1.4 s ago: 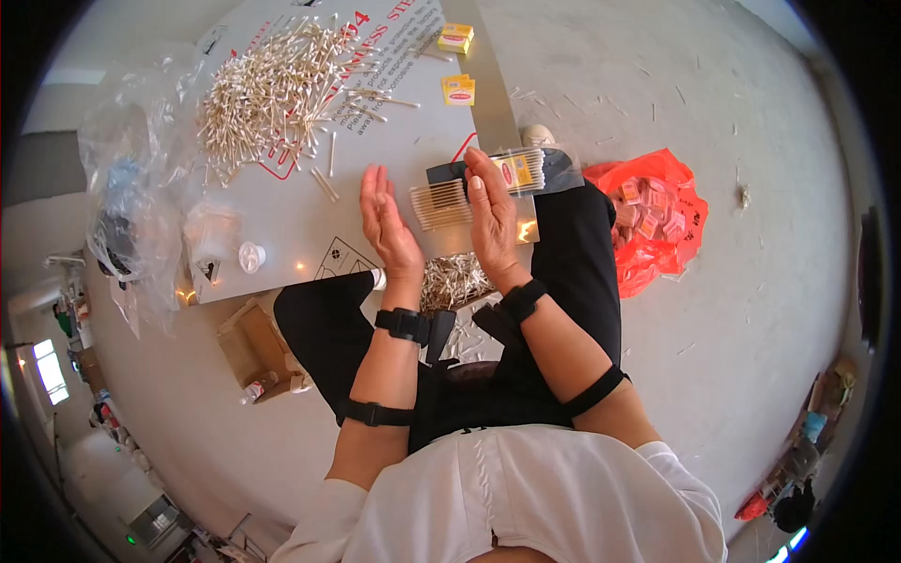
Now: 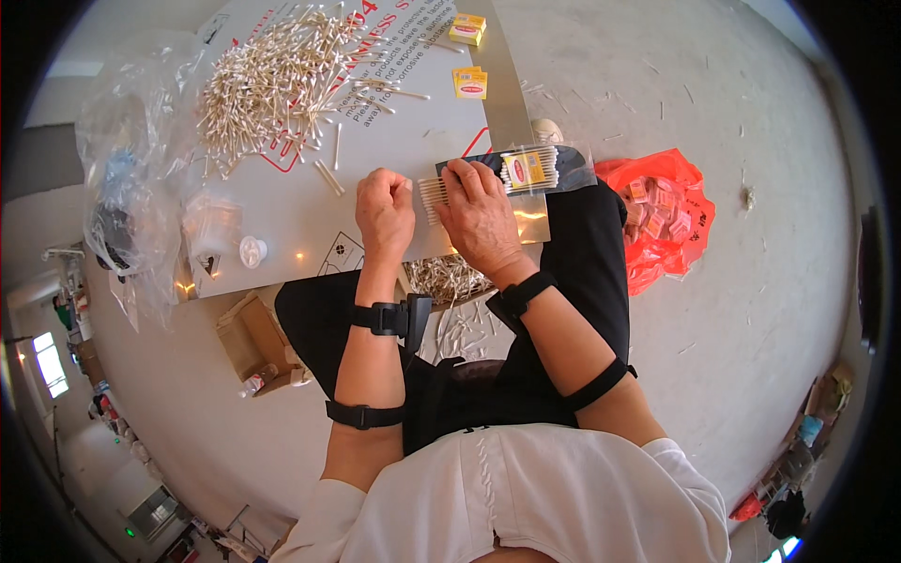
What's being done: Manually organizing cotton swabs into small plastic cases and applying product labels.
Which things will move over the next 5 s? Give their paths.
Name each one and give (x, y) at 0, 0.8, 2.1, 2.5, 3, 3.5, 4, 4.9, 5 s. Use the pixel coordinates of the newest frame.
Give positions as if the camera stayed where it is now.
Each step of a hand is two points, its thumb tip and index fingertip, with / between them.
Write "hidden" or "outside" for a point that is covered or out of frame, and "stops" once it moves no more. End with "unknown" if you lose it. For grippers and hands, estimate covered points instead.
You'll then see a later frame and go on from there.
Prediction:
left hand: (407, 183)/(402, 187) (411, 176)/(407, 182) (395, 197)/(404, 180) (402, 215)/(413, 176) (425, 209)/(427, 171) (416, 217)/(401, 186) (437, 226)/(418, 195) (421, 267)/(415, 253) (421, 277)/(415, 261)
right hand: (442, 209)/(447, 171) (441, 209)/(448, 170) (443, 208)/(446, 172) (444, 208)/(448, 171) (444, 207)/(450, 171) (455, 174)/(454, 170) (452, 164)/(456, 161) (427, 252)/(417, 243) (427, 257)/(417, 248)

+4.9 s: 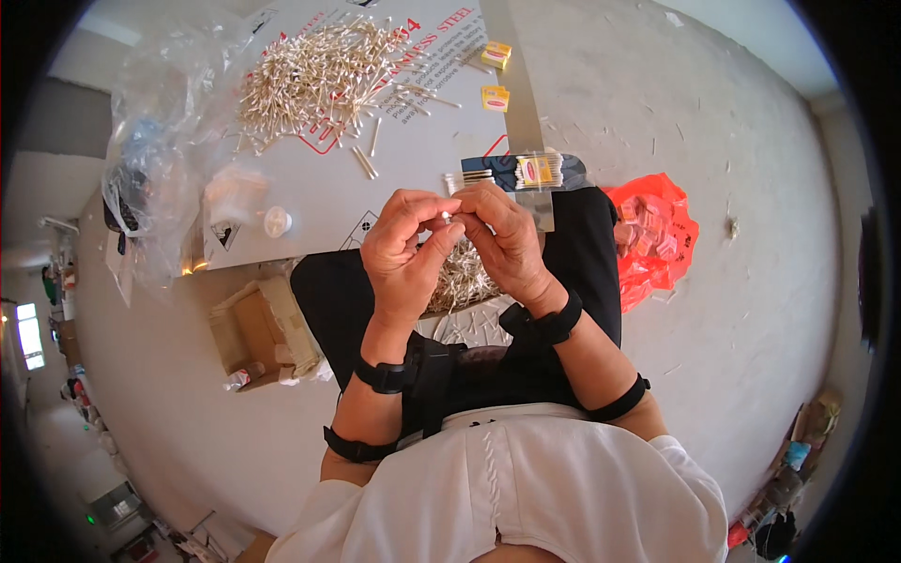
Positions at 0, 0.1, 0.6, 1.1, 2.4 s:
left hand: (458, 222)/(457, 205) (459, 226)/(457, 210) (461, 229)/(449, 220) (452, 227)/(443, 217) (448, 224)/(443, 211)
right hand: (458, 219)/(453, 207) (458, 223)/(453, 211) (459, 228)/(454, 219) (457, 233)/(459, 226) (454, 238)/(449, 238)

